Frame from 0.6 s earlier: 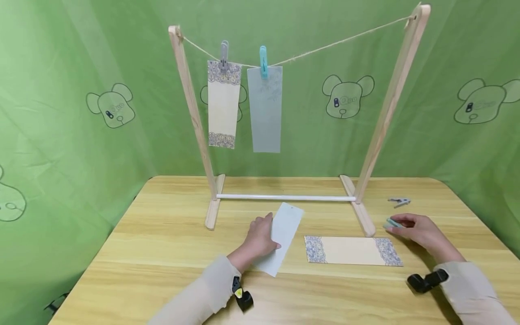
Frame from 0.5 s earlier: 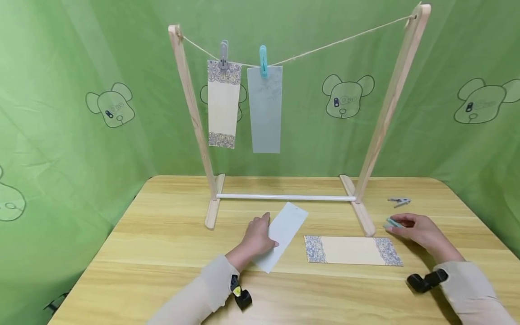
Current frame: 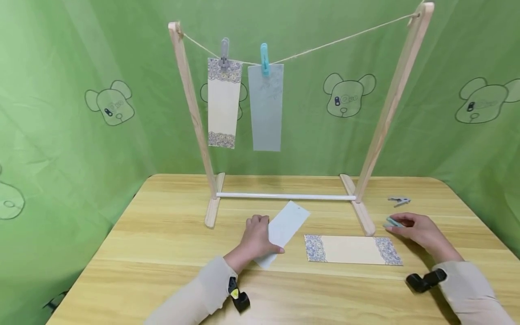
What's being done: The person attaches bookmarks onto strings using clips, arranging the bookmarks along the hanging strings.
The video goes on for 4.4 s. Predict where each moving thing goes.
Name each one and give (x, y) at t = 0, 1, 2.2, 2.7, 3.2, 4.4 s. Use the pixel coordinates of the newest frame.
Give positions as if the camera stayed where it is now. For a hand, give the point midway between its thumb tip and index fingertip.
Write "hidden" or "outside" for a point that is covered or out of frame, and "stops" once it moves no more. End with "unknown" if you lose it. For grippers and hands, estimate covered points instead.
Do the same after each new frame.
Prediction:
pale blue-white bookmark: (281, 234) (272, 236) (284, 210) (294, 188) (299, 163) hidden
teal plastic clip: (395, 223) (393, 220) (357, 166) (343, 130) (330, 100) hidden
left hand: (289, 233) (283, 230) (290, 201) (297, 180) (300, 158) unknown
right hand: (398, 221) (399, 219) (368, 160) (354, 124) (341, 92) unknown

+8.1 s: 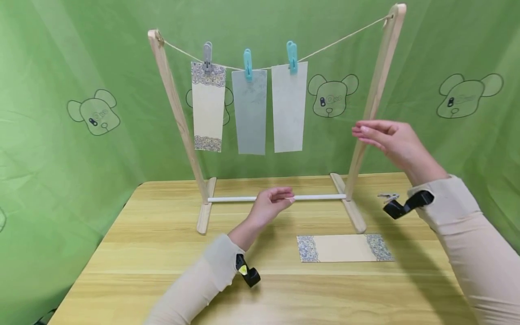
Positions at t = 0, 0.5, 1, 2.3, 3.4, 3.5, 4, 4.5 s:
cream bookmark with patterned ends: (344, 248) (344, 248) (344, 248) (346, 247) (339, 248) (337, 249) (333, 253) (323, 228)
grey plastic clip: (388, 197) (388, 197) (388, 197) (387, 195) (392, 193) (393, 193) (393, 187) (378, 169)
left hand: (306, 195) (318, 222) (326, 235) (329, 238) (326, 250) (326, 249) (322, 243) (312, 227)
right hand: (369, 129) (388, 168) (409, 181) (393, 192) (398, 191) (401, 191) (403, 180) (389, 162)

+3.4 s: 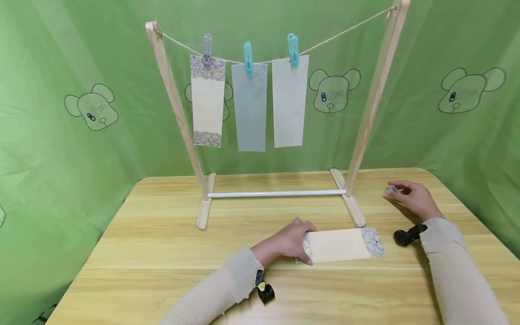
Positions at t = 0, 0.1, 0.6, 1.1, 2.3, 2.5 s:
cream bookmark with patterned ends: (339, 245) (337, 245) (334, 249) (324, 224) (318, 123) (322, 117)
grey plastic clip: (392, 190) (394, 189) (394, 183) (379, 165) (347, 56) (351, 39)
left hand: (326, 246) (326, 246) (322, 239) (312, 223) (311, 147) (314, 143)
right hand: (398, 187) (401, 187) (403, 176) (390, 158) (361, 46) (367, 27)

